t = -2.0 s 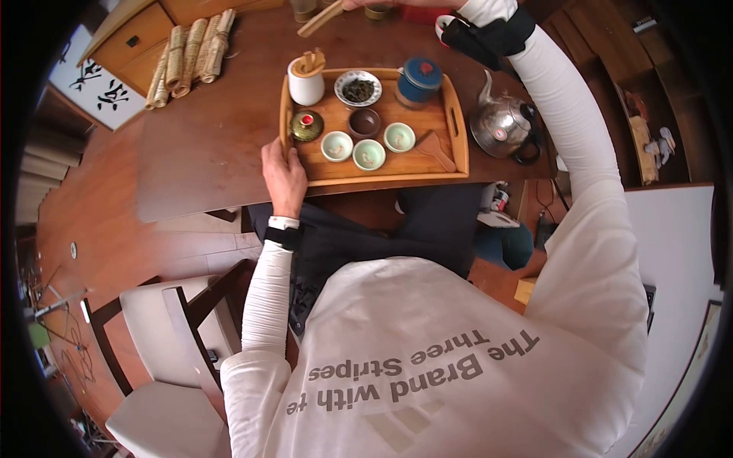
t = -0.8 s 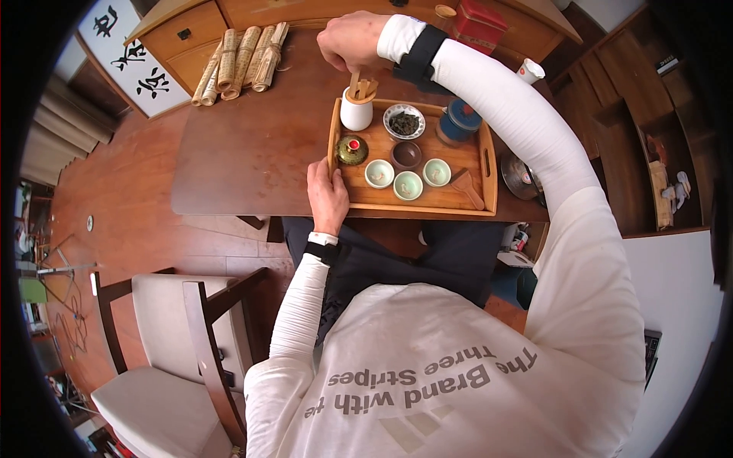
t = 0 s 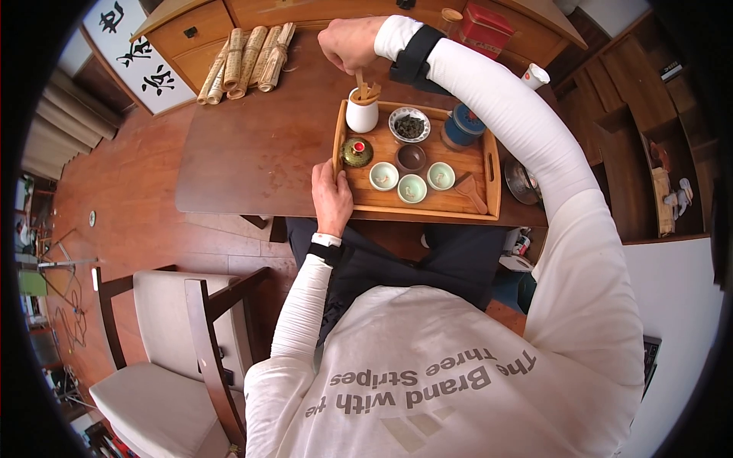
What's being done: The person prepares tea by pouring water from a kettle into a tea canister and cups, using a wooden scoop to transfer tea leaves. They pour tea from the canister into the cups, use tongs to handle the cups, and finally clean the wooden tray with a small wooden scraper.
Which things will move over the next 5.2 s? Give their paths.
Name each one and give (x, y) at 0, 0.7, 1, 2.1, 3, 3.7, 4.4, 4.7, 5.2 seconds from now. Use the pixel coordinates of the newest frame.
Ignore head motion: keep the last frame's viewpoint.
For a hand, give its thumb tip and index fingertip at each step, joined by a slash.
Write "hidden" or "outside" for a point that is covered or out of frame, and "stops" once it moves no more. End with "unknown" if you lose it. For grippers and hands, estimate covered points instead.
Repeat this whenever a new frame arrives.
left hand: (340, 173)/(336, 160) (340, 172)/(336, 160) (340, 173)/(337, 160) (361, 153)/(358, 137) stops
right hand: (357, 64)/(350, 65) (367, 75)/(359, 71) (359, 81)/(348, 66) (496, 186)/(493, 200) (492, 187)/(492, 203) (487, 188)/(489, 201) (485, 187)/(488, 202) (533, 196)/(530, 206) (563, 189)/(554, 197)

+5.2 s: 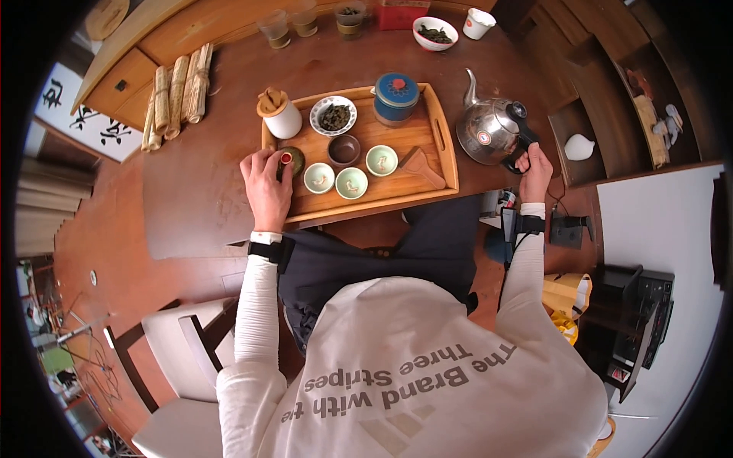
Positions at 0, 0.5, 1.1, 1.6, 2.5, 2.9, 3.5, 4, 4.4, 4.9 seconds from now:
steel kettle with black handle: (490, 131) (495, 107) (417, 93) (392, 84) (390, 66) (389, 60) (397, 54) (451, 91) (507, 114) (499, 128)
olive green lid with red knob: (289, 160) (288, 161) (286, 162) (285, 162) (285, 163) (285, 162) (285, 163) (286, 161) (288, 155) (333, 112)
left hand: (287, 165)/(281, 153) (287, 165)/(280, 154) (285, 166)/(277, 156) (283, 167)/(275, 158) (283, 167)/(276, 158) (283, 166)/(276, 156) (283, 167)/(277, 156) (285, 166)/(278, 157) (288, 161)/(280, 149) (335, 112)/(324, 108)
right hand: (531, 141)/(523, 152) (563, 105)/(551, 114) (426, 69)/(435, 61) (383, 75)/(405, 51) (378, 56)/(405, 31) (380, 47)/(408, 22) (398, 38)/(423, 17) (514, 70)/(510, 73) (566, 131)/(550, 133) (541, 145)/(531, 141)

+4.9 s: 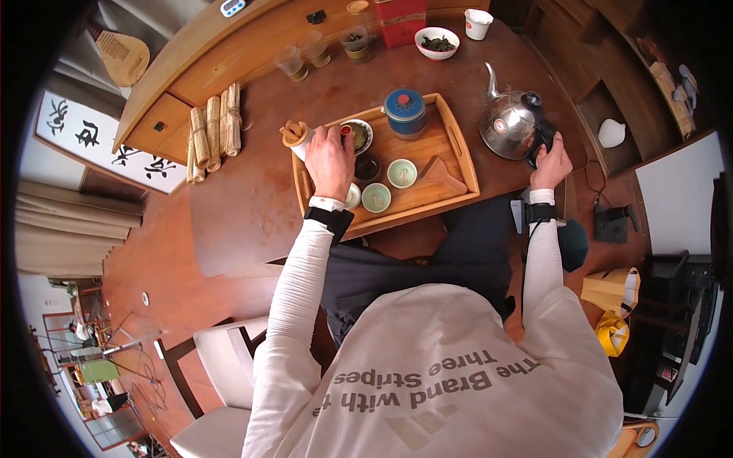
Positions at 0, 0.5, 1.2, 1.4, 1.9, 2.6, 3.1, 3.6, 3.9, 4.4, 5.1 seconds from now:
left hand: (350, 135)/(340, 133) (352, 138)/(342, 132) (307, 200)/(304, 212) (309, 201)/(306, 210) (312, 193)/(307, 206) stops
right hand: (556, 134)/(547, 132) (557, 135)/(539, 140) (560, 134)/(541, 139) (560, 134)/(542, 141) (560, 135)/(543, 140) (566, 149)/(560, 149) (465, 143)/(467, 164) (454, 147)/(460, 167) (450, 149)/(459, 168) stops

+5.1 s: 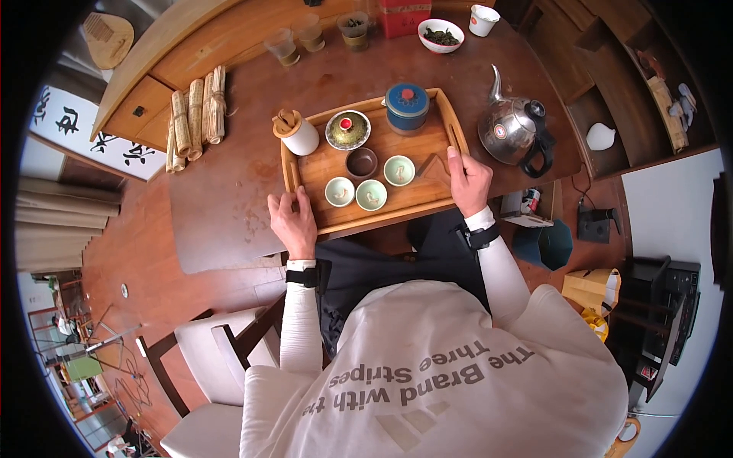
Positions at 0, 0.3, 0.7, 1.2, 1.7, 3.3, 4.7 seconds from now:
left hand: (301, 189)/(297, 200) (301, 189)/(297, 199) (302, 189)/(297, 199) (301, 188)/(297, 198) (302, 189)/(297, 199) (302, 189)/(297, 200) (367, 144)/(345, 123)

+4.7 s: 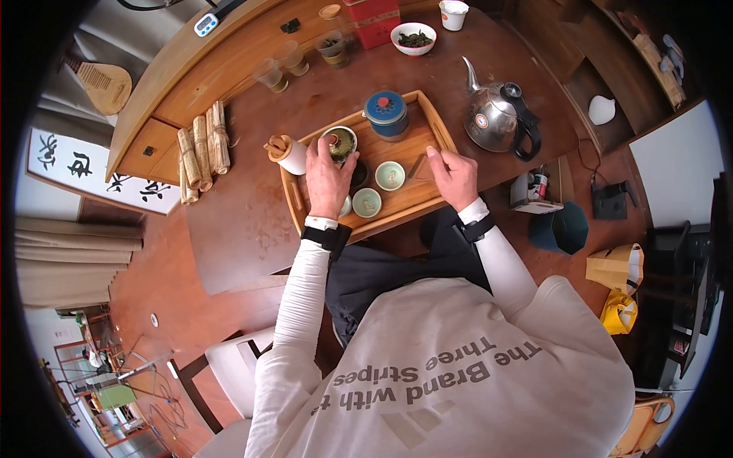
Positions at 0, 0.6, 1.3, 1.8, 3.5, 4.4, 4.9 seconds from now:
olive green lid with red knob: (337, 143) (338, 141) (325, 156) (327, 160) (336, 165) (315, 193) (319, 192)
blue-and-white porcelain brewing bowl: (340, 145) (341, 143) (327, 160) (328, 164) (338, 169) (316, 195) (319, 194)
left hand: (355, 155)/(332, 140) (355, 152)/(333, 141) (340, 176)/(324, 151) (337, 185)/(330, 157) (344, 188)/(339, 164) (321, 218)/(321, 194) (322, 217)/(325, 194)

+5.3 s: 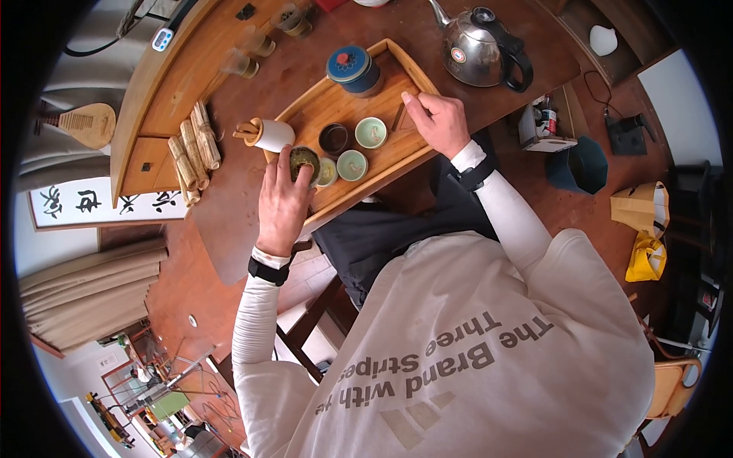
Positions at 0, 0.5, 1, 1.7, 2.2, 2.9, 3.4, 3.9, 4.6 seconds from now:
olive green lid with red knob: (302, 165) (298, 162) (289, 156) (325, 147) (321, 146) (336, 154) (334, 147) stops
blue-and-white porcelain brewing bowl: (304, 167) (299, 164) (292, 161) (327, 148) (323, 147) (338, 153) (336, 147) stops
left hand: (305, 190)/(305, 166) (299, 187)/(301, 163) (309, 174)/(286, 155) (330, 175)/(327, 151) (320, 173)/(322, 152) (331, 180)/(338, 163) (331, 175)/(335, 156) stops

